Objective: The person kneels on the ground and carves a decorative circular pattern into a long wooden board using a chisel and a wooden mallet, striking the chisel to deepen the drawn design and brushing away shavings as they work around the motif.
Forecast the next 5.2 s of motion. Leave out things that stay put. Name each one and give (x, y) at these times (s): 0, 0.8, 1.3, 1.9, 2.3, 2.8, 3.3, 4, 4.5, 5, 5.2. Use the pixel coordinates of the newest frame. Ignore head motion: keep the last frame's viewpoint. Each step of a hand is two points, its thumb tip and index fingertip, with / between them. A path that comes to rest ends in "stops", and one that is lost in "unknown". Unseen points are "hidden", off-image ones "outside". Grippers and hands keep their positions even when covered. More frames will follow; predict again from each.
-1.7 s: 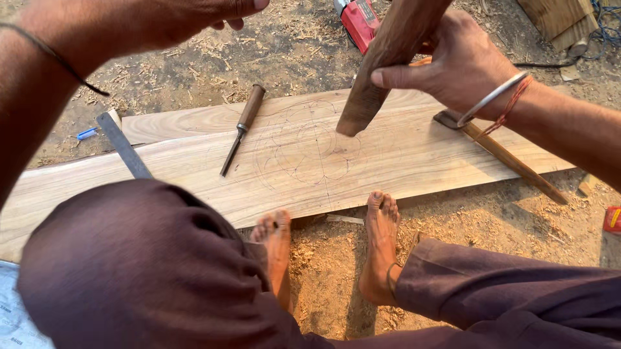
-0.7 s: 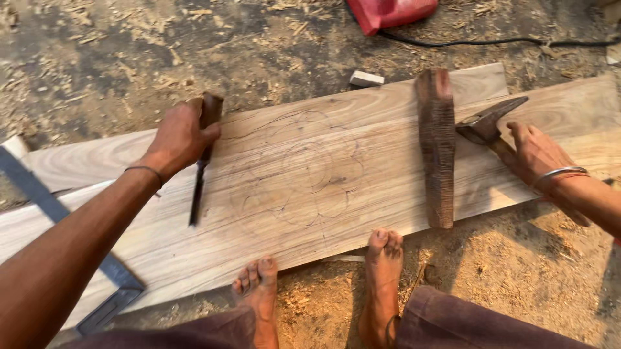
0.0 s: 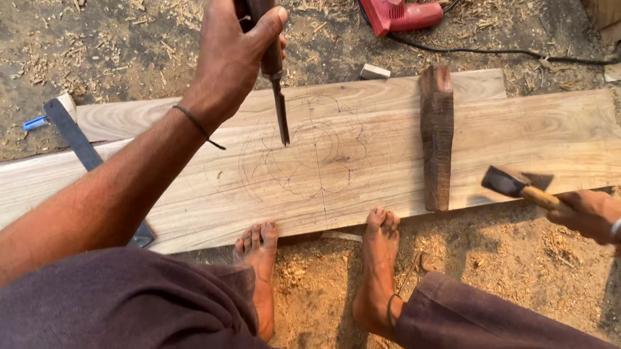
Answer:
wooden-handled chisel: (273, 68) (286, 87) (230, 112) (263, 59) (272, 75) (278, 78) (279, 82) (290, 90) (288, 81) (292, 93) (292, 92)
dark wooden block mallet: (437, 138) (437, 138) (437, 138) (438, 143) (432, 137) (431, 138) (430, 137) (434, 141) (380, 33) (312, 71) (317, 69)
wooden-handled adze hammer: (543, 199) (531, 269) stops
left hand: (278, 12)/(269, 11) (280, 4)/(284, 17) (243, 12)/(249, 43) (269, 30)/(271, 52) (276, 47)/(280, 67) (282, 52)/(285, 76) (286, 57)/(284, 78) (325, 71)/(317, 86) (314, 63)/(307, 80) (313, 79)/(308, 88) (316, 73)/(309, 83)
right hand: (544, 214)/(555, 215) (536, 193)/(539, 174) (458, 167)/(472, 144) (429, 156)/(460, 137) (422, 150)/(451, 134) (421, 152)/(450, 132) (421, 153)/(450, 131) (427, 161)/(450, 146) (389, 109)/(408, 76) (396, 228)/(387, 242) (414, 229)/(399, 239)

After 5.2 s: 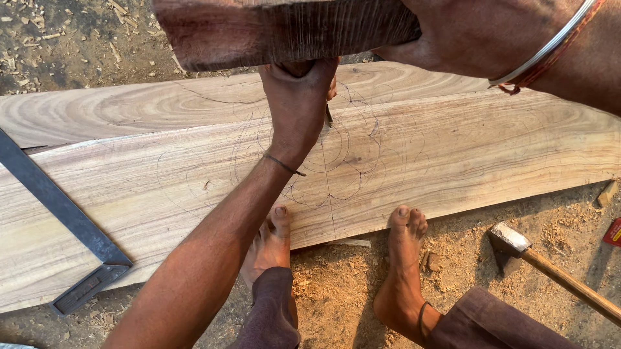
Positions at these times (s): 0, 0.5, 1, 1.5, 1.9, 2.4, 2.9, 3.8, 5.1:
wooden-handled chisel: (312, 87) (302, 79) (301, 81) (305, 71) (302, 66) (306, 66) (308, 66) (331, 66) (362, 66)
dark wooden block mallet: (320, 27) (250, 24) (255, 21) (260, 18) hidden hidden hidden hidden (516, 48)
left hand: (335, 50)/(324, 62) (316, 35)/(310, 54) (305, 32)/(301, 48) (313, 19)/(311, 55) (307, 5)/(304, 42) (313, 1)/(307, 47) (315, 0)/(308, 45) (356, 5)/(343, 45) (395, 20)/(380, 45)
right hand: (419, 213)/(403, 223) (421, 216)/(423, 228) (399, 228)/(403, 228) (408, 221)/(416, 217) (416, 241)/(417, 229) (410, 247)/(418, 229) (412, 243)/(414, 233) (414, 240)/(413, 240) (412, 245)/(410, 246)

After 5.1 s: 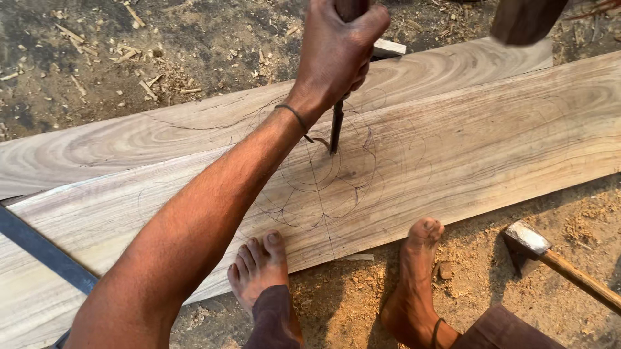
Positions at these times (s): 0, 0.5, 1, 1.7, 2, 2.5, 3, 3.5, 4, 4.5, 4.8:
wooden-handled chisel: (345, 70) (357, 77) (371, 87) (381, 97) (385, 98) (398, 116) (398, 125) (401, 88) (359, 86) (410, 168) (400, 190)
dark wooden block mallet: (529, 17) (554, 34) (582, 53) (597, 77) outside (603, 87) (557, 102) (441, 172) (442, 172) (440, 165) (446, 177)
left hand: (379, 13)/(363, 45) (397, 33)/(380, 61) (421, 49)/(400, 70) (437, 63)/(409, 80) (440, 71)/(412, 84) (453, 102)/(426, 104) (453, 120)/(429, 120) (493, 54)/(486, 40) (420, 50)/(389, 65) (455, 208)/(458, 165) (445, 219)/(444, 203)
right hand: (421, 239)/(419, 240) (412, 240)/(415, 237) (409, 239)/(417, 234) (433, 200)/(451, 180) (519, 106)/(538, 50) (537, 127)/(561, 64) (530, 141)/(575, 74) (422, 187)/(440, 163) (423, 182)/(439, 166) (422, 185)/(438, 164) (433, 193)/(441, 173)

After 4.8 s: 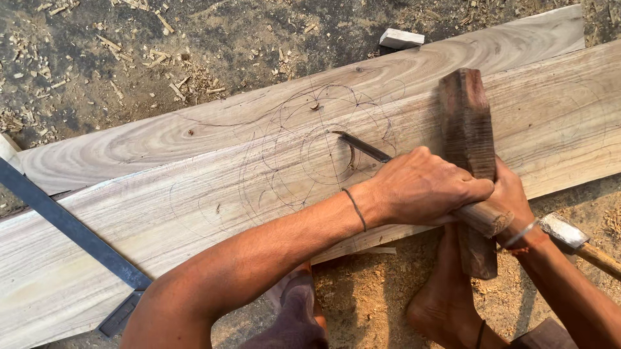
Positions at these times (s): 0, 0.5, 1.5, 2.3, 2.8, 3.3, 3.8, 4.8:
wooden-handled chisel: (422, 179) (420, 170) (421, 157) (422, 138) (420, 131) (418, 124) (416, 121) (415, 117)
dark wooden block mallet: (471, 167) (563, 234) (544, 232) (577, 278) (545, 206) (606, 242) (531, 192) (591, 218)
left hand: (471, 207)/(469, 190) (470, 192)/(465, 182) (478, 167)/(461, 158) (479, 133)/(463, 129) (471, 118)/(461, 118) (468, 110)/(461, 112) (469, 103)/(464, 107) (465, 102)/(458, 97)
right hand: (457, 184)/(466, 163) (558, 250)/(544, 232) (523, 261)/(541, 236) (601, 240)/(572, 234) (541, 222)/(540, 210) (599, 206)/(569, 200) (554, 202)/(542, 205) (581, 183)/(556, 190)

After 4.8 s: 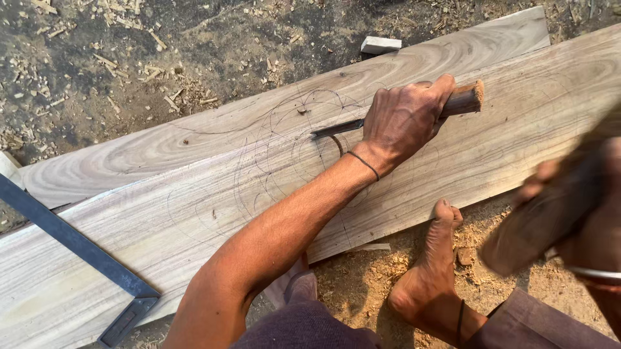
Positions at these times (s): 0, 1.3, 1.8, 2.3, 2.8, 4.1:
wooden-handled chisel: (398, 115) (413, 114) (406, 101) (404, 89) (401, 80) (382, 71)
dark wooden block mallet: (568, 199) (546, 170) (525, 149) (543, 76) (527, 118) (526, 90)
left hand: (443, 98)/(436, 94) (446, 130)/(432, 120) (436, 112)/(419, 101) (437, 91)/(417, 87) (431, 76)/(419, 64) (417, 57)/(408, 34)
right hand: (555, 166)/(535, 175) (440, 213)/(437, 217) (463, 143)/(468, 133) (501, 114)/(496, 117) (488, 104)/(480, 113) (432, 216)/(429, 213)

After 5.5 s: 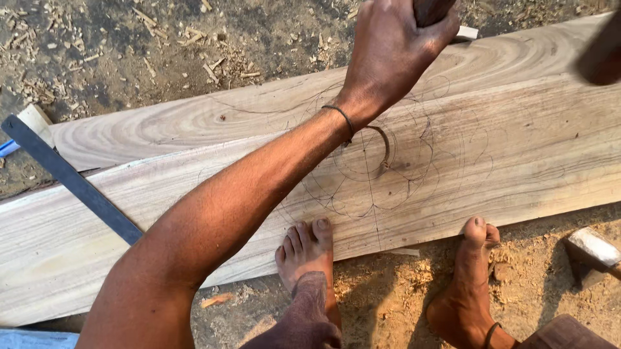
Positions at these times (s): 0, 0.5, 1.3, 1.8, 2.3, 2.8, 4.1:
wooden-handled chisel: (398, 63) (384, 64) (358, 63) (359, 71) (350, 88) (333, 93) (316, 121)
dark wooden block mallet: (602, 53) (553, 3) outside outside outside hidden outside
left hand: (453, 19)/(431, 12) (430, 21)/(415, 27) (398, 14)/(384, 23) (401, 28)/(382, 54) (385, 32)/(370, 62) (358, 35)/(351, 65) (319, 61)/(320, 83)
right hand: (482, 225)/(472, 222) (478, 227)/(473, 227) (481, 224)/(479, 229) (487, 227)/(482, 235) (479, 221)/(481, 234) stops

